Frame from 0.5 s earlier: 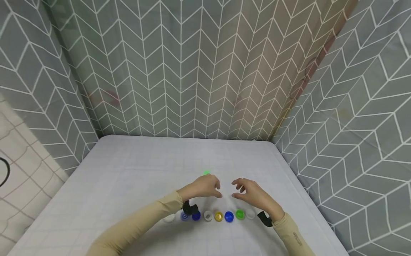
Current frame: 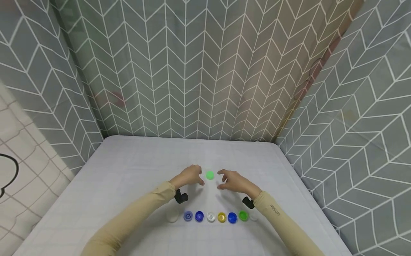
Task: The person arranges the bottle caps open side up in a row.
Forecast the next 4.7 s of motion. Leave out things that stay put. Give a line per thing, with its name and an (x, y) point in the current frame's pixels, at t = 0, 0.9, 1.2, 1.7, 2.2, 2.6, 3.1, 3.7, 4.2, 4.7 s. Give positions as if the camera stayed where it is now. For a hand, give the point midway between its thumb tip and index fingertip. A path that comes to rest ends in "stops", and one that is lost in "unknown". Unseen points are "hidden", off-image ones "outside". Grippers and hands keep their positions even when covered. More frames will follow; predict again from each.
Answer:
light green bottle cap: (210, 175) (210, 176) (211, 176) (211, 175) (213, 176) (215, 177) (213, 179) (224, 183) (249, 193) (266, 204)
left hand: (201, 181) (207, 180) (208, 180) (209, 180) (210, 181) (211, 179) (211, 182) (221, 187) (246, 198) (264, 209)
right hand: (216, 182) (209, 178) (210, 179) (210, 178) (212, 179) (213, 180) (213, 180) (223, 187) (250, 197) (267, 209)

